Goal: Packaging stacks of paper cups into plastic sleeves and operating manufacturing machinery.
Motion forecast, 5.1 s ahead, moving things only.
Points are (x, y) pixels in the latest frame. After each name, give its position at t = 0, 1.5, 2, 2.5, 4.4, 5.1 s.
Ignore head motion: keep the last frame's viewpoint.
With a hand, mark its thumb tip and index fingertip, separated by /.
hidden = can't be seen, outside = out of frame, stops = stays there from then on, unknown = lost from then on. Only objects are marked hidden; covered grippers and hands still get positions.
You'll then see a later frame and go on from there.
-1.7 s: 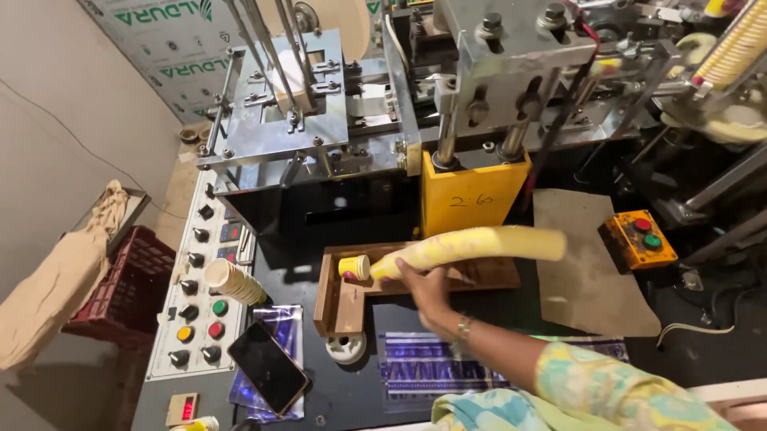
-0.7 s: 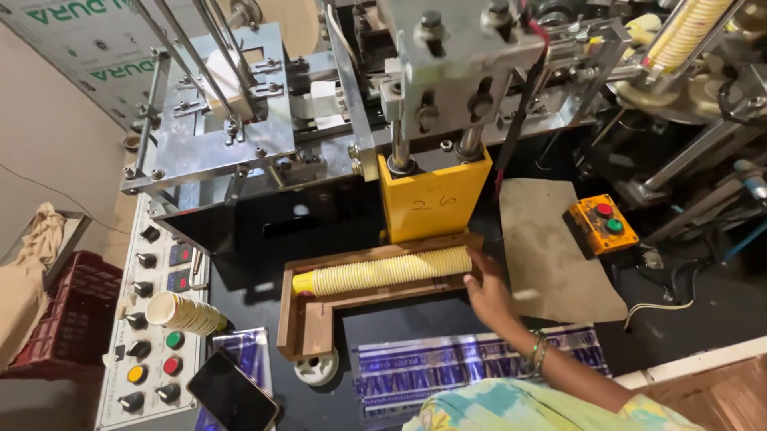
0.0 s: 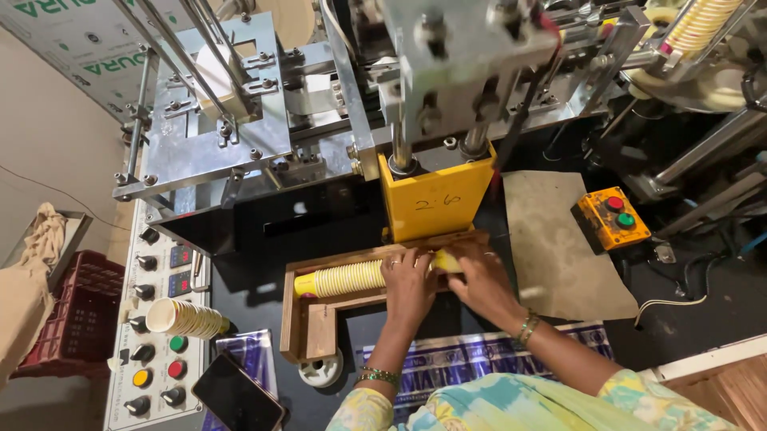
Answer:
long stack of yellow paper cups: (360, 277) (372, 247) stops
short stack of yellow paper cups: (448, 260) (495, 243) stops
clear plastic sleeve with purple print: (479, 362) (510, 340) (500, 335) (481, 326) hidden outside
left hand: (434, 275)/(429, 254) (486, 356)/(468, 335) unknown
right hand: (456, 278)/(457, 250) (500, 350)/(488, 332) unknown

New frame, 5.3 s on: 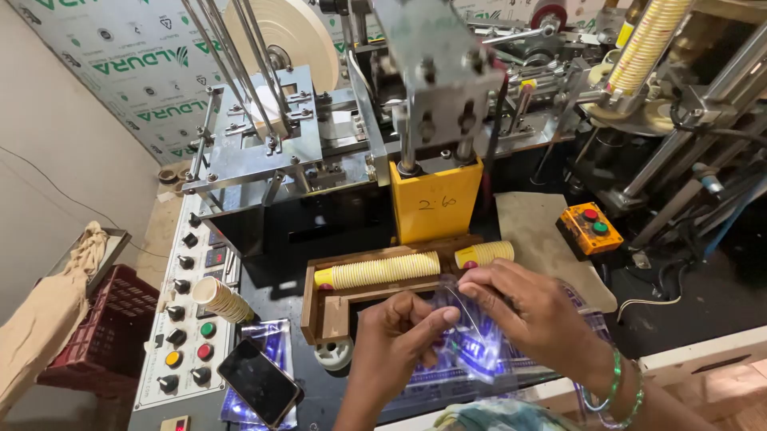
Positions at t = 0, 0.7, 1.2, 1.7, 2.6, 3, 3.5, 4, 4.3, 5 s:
long stack of yellow paper cups: (378, 271) (378, 271) (378, 271) (378, 271) (381, 283) (402, 315) (460, 342) (462, 350) (437, 366) (503, 301)
clear plastic sleeve with purple print: (470, 335) (466, 336) (471, 336) (463, 325) (402, 331) (381, 336) (397, 271) (425, 271) (400, 319) (505, 285)
left hand: (448, 314)/(441, 327) (451, 317)/(434, 326) (471, 315)/(440, 328) (454, 312)/(431, 327) (340, 304)/(335, 304) (347, 312)/(350, 305) (384, 220)/(383, 210) (453, 334)/(451, 322) (454, 388)/(452, 378) (501, 344)/(479, 282)
right hand: (470, 295)/(469, 279) (464, 308)/(461, 268) (474, 297)/(475, 298) (476, 296)/(478, 282) (438, 276)/(446, 277) (435, 309)/(436, 296) (430, 272)/(418, 232) (475, 362)/(454, 321) outside/(482, 376) (469, 296)/(462, 271)

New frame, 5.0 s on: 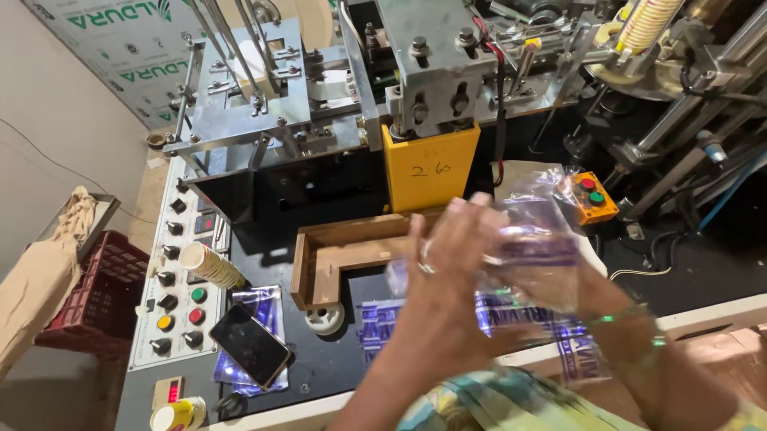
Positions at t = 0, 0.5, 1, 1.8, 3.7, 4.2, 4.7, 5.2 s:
long stack of yellow paper cups: (515, 273) (477, 222) (472, 200) (462, 289) hidden hidden hidden hidden
clear plastic sleeve with purple print: (527, 254) (467, 207) (464, 200) (460, 282) hidden hidden hidden hidden
long stack of yellow paper cups: (648, 26) (648, 26) (648, 26) (648, 26) outside (627, 36) (515, 187) (399, 226)
left hand: (523, 315)/(501, 249) (462, 236)/(461, 218) (446, 205)/(451, 205) (443, 222)/(440, 230) unknown
right hand: (486, 266)/(478, 240) (543, 187)/(526, 204) (466, 234)/(458, 236) (475, 212)/(467, 194) outside outside (473, 211)/(481, 201) (483, 227)/(486, 212)

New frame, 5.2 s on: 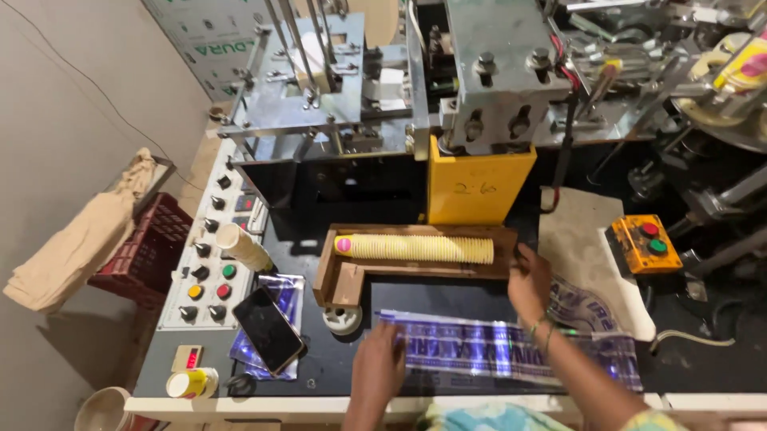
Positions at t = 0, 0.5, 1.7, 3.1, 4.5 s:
long stack of yellow paper cups: (422, 248) (401, 247) (410, 251) stops
short stack of yellow paper cups: hidden (466, 245) (509, 252) stops
clear plastic sleeve with purple print: (581, 311) (581, 311) (565, 331) (521, 341) (519, 340)
left hand: (403, 342)/(401, 335) (441, 255)/(444, 246) (508, 301)/(510, 294) (504, 334)/(484, 337) (500, 318)/(481, 325)
right hand: (507, 260)/(512, 247) (475, 263)/(477, 235) (574, 300)/(566, 296) (508, 313)/(517, 293) (512, 302)/(516, 279)

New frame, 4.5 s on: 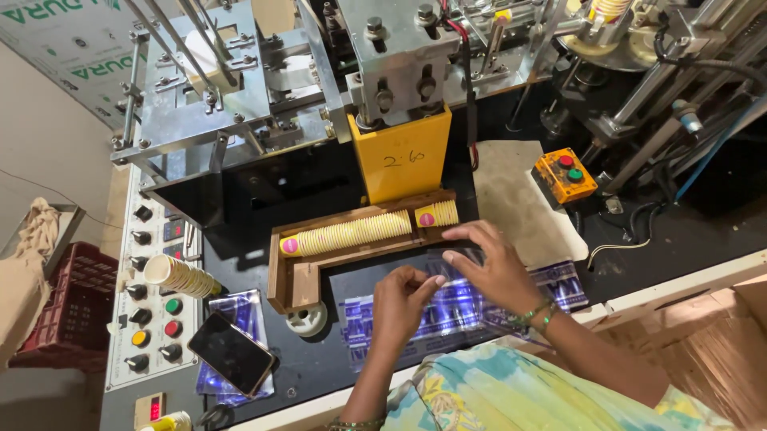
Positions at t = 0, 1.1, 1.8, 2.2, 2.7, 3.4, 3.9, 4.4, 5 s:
long stack of yellow paper cups: (346, 233) (346, 233) (341, 243) (371, 275) (434, 275) (443, 297) (373, 223) (404, 200) (414, 215)
clear plastic sleeve with purple print: (467, 293) (437, 288) (373, 282) (351, 313) (374, 223) (421, 246) (370, 225) (412, 209) (436, 223)
left hand: (441, 280)/(425, 290) (423, 280)/(418, 270) (325, 265)/(319, 270) (333, 283)/(329, 274) (363, 185)/(363, 170) (456, 327)/(456, 317) (500, 268)/(497, 256) (521, 345)/(509, 317) (436, 237)/(436, 208)
right hand: (448, 261)/(448, 238) (451, 264)/(459, 263) (404, 245)/(410, 244) (412, 266)/(414, 255) (415, 221)/(399, 180) (506, 367)/(482, 305) (482, 279)/(460, 233) (460, 239)/(461, 221) (517, 219)/(506, 233)

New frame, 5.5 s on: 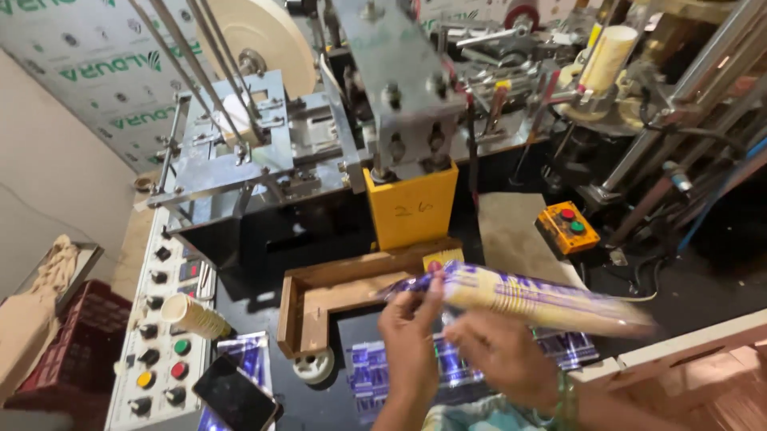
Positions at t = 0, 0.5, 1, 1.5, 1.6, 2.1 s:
long stack of yellow paper cups: (539, 304) (484, 342) (441, 341) (432, 360) (437, 362) (445, 367)
clear plastic sleeve with purple print: (527, 302) (479, 336) (437, 329) (430, 351) (437, 352) (444, 357)
left hand: (431, 286)/(435, 292) (445, 297)/(446, 281) (414, 286)/(416, 268) (420, 311)/(413, 320) (432, 316)/(424, 327) (438, 326)/(432, 332)
right hand: (455, 334)/(454, 336) (457, 279)/(443, 253) (438, 280)/(431, 272) (447, 282)/(436, 268) (446, 303)/(430, 279) (452, 308)/(448, 288)

